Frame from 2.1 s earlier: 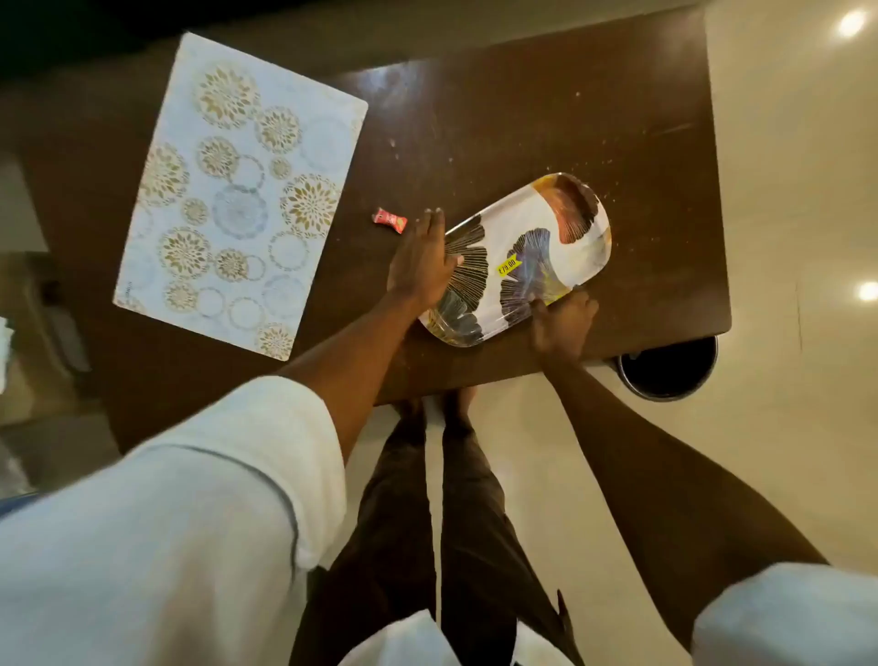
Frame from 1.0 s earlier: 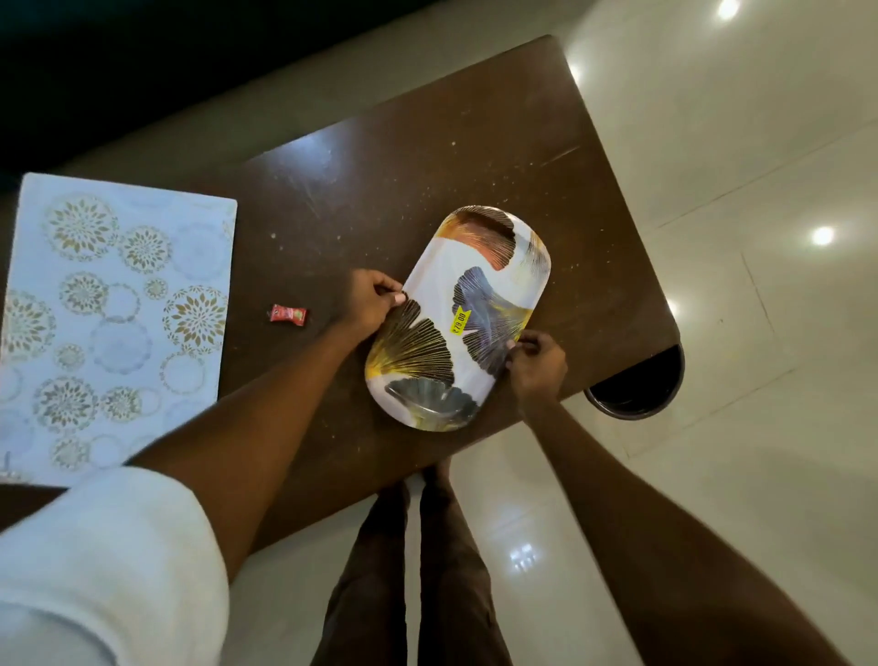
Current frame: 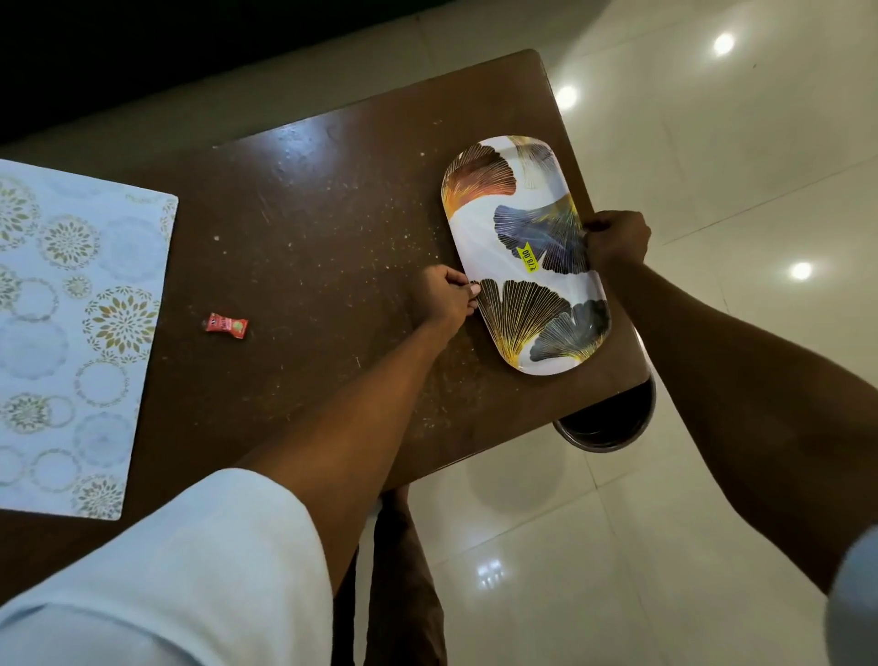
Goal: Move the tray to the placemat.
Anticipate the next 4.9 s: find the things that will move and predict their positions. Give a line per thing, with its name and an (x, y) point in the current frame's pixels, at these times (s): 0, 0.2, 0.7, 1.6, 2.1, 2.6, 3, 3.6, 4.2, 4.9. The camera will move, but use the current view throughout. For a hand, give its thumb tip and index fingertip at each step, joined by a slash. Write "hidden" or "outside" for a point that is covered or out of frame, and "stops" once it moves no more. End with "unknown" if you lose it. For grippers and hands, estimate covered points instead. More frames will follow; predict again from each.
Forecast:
small red wrapped candy: (226, 325) (226, 325) (226, 325) (223, 333) (406, 353) (496, 396) stops
white placemat with gold circles: (38, 346) (38, 346) (38, 346) (38, 346) (38, 346) (38, 346) (38, 346) (49, 336) (83, 320) (231, 307)
left hand: (470, 289)/(463, 286) (467, 289)/(461, 286) (419, 279)/(411, 280) (216, 336)/(206, 329) (396, 362)/(393, 346) (486, 405)/(484, 385) (380, 387)/(378, 382) (58, 392)/outside (92, 399)/outside (169, 415)/(89, 348)
right hand: (587, 240)/(585, 225) (589, 238)/(586, 223) (516, 230)/(517, 217) (232, 326)/(232, 320) (418, 353)/(418, 344) (510, 396)/(503, 386) (467, 374)/(475, 377) (92, 341)/(72, 281) (67, 345)/(39, 265) (214, 373)/(236, 292)

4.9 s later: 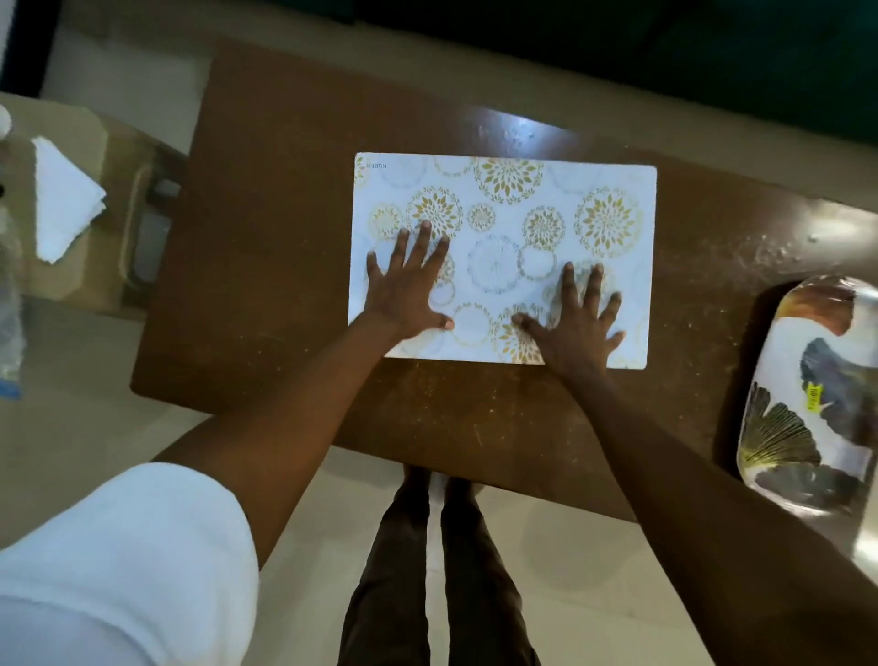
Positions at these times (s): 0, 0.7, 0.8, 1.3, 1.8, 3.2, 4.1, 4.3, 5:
leaf-patterned oval tray: (815, 394) (815, 394) (815, 394) (815, 394) (815, 394) (827, 405) (757, 348) (681, 300) (509, 295)
white placemat with gold circles: (498, 262) (518, 297) stops
left hand: (455, 324)/(440, 236) (473, 351)/(475, 262) (473, 351)/(477, 262) (471, 351)/(475, 262) (470, 352)/(473, 263) (875, 330)/(868, 296) (717, 257)/(696, 257) (601, 241)/(589, 232) (400, 281)/(397, 292)
right hand: (513, 317)/(570, 267) (532, 357)/(596, 318) (532, 359)/(597, 319) (529, 357)/(594, 318) (529, 357)/(594, 318) (826, 523)/(828, 540) (806, 465)/(815, 472) (775, 387)/(788, 386) (623, 322)/(634, 307)

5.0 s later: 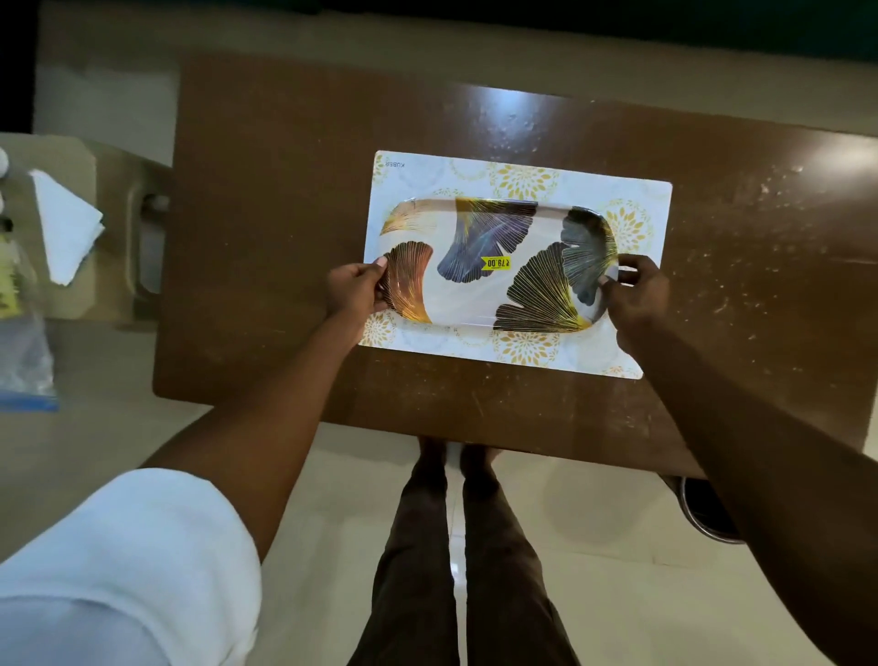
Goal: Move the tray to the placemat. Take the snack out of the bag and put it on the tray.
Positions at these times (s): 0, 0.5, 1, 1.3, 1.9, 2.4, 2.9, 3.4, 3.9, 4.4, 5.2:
leaf-patterned oval tray: (495, 265) (520, 273) (518, 266) (517, 263) (506, 249) stops
clear zip bag with blue seal: (21, 330) (21, 330) (21, 330) (21, 330) (21, 330) (21, 330) (21, 330) (21, 330) (21, 330) (21, 330) outside
yellow snack packet: (8, 286) (8, 286) (8, 286) (8, 286) (8, 286) (8, 286) (8, 286) (8, 286) (8, 286) (8, 286) outside
left hand: (383, 263)/(383, 275) (406, 257)/(402, 277) (405, 254)/(401, 272) (404, 254)/(400, 271) (391, 253)/(380, 265) outside unknown
right hand: (605, 278)/(615, 261) (626, 298)/(641, 282) (628, 286)/(641, 267) (628, 282)/(641, 262) (632, 279)/(652, 271) (676, 21)/outside unknown

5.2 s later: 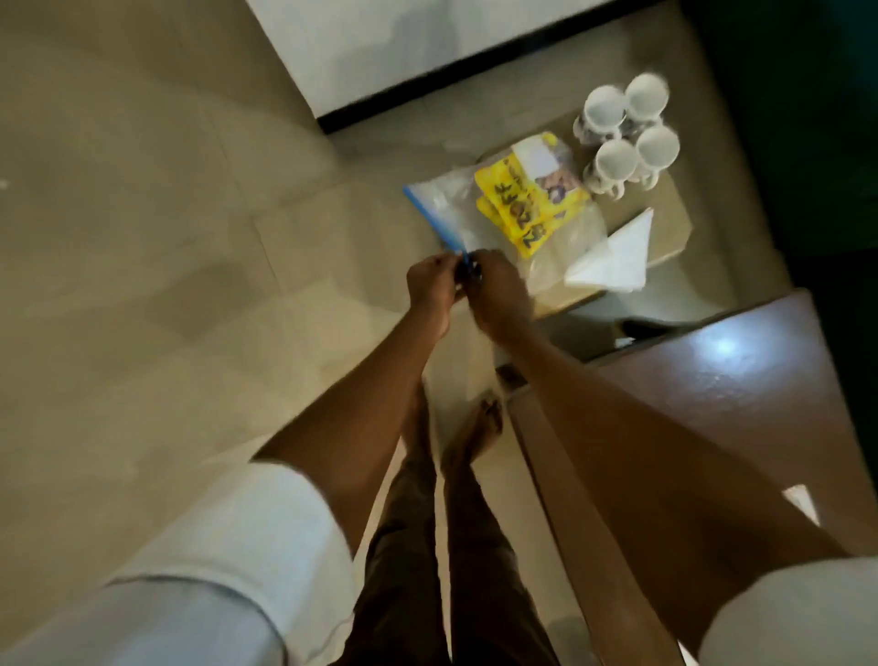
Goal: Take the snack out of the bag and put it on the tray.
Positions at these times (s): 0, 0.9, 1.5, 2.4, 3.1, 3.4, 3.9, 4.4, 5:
clear zip bag with blue seal: (505, 217) hidden hidden hidden hidden hidden hidden outside outside
yellow snack packet: (532, 185) outside hidden hidden hidden hidden outside hidden outside
yellow snack packet: (521, 229) hidden hidden hidden hidden hidden hidden hidden outside

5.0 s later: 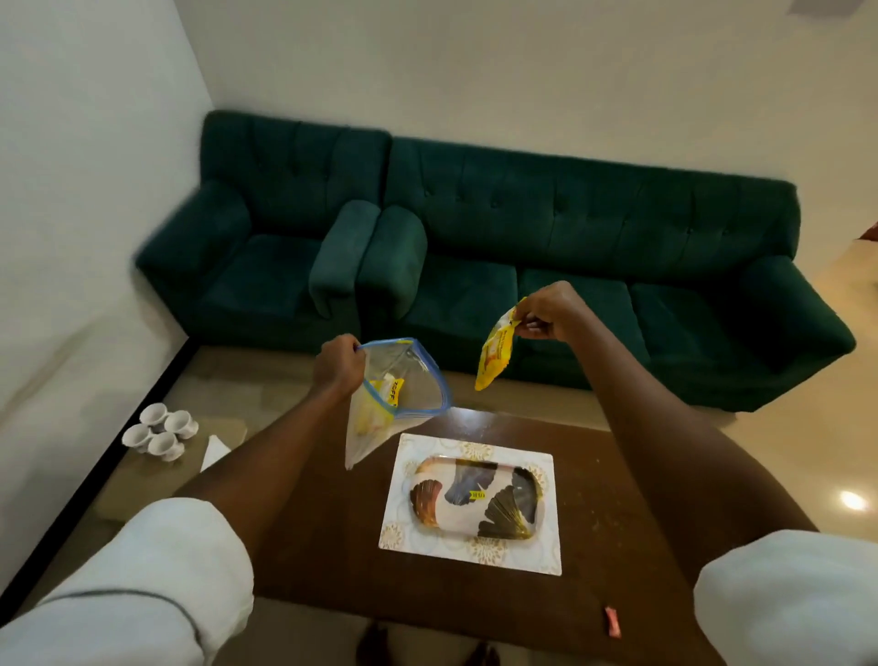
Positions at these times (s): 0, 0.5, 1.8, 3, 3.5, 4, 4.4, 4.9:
clear zip bag with blue seal: (391, 398) (386, 389) (361, 431) (535, 345) (473, 378) (415, 383) (376, 409) (346, 427)
yellow snack packet: (498, 346) (475, 430) (430, 477) stops
yellow snack packet: (387, 394) (374, 396) (353, 442) (502, 334) (510, 294) (497, 388) (471, 504) (452, 489)
left hand: (359, 349)/(357, 354) (353, 353)/(353, 358) (333, 402)/(335, 404) (503, 292)/(504, 305) (441, 335)/(438, 343) (381, 358)/(381, 365) (344, 399)/(343, 409) (310, 415)/(313, 422)
right hand: (520, 321)/(522, 322) (482, 412)/(480, 417) (406, 378)/(401, 378) (524, 320)/(522, 326) (540, 276)/(546, 287) (512, 380)/(512, 384) (468, 481)/(478, 479) (390, 504)/(398, 495)

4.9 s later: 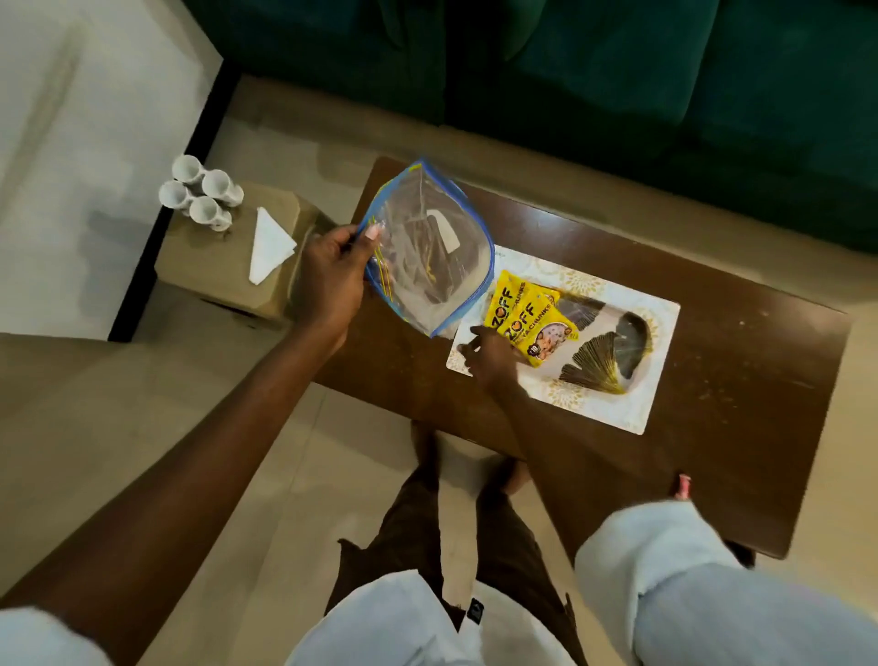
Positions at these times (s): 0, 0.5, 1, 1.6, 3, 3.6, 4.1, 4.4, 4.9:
clear zip bag with blue seal: (428, 251) (484, 203) outside outside hidden hidden hidden outside outside
left hand: (375, 226)/(379, 235) (443, 102)/(463, 122) unknown
right hand: (470, 346)/(481, 333) (585, 206)/(591, 135) unknown

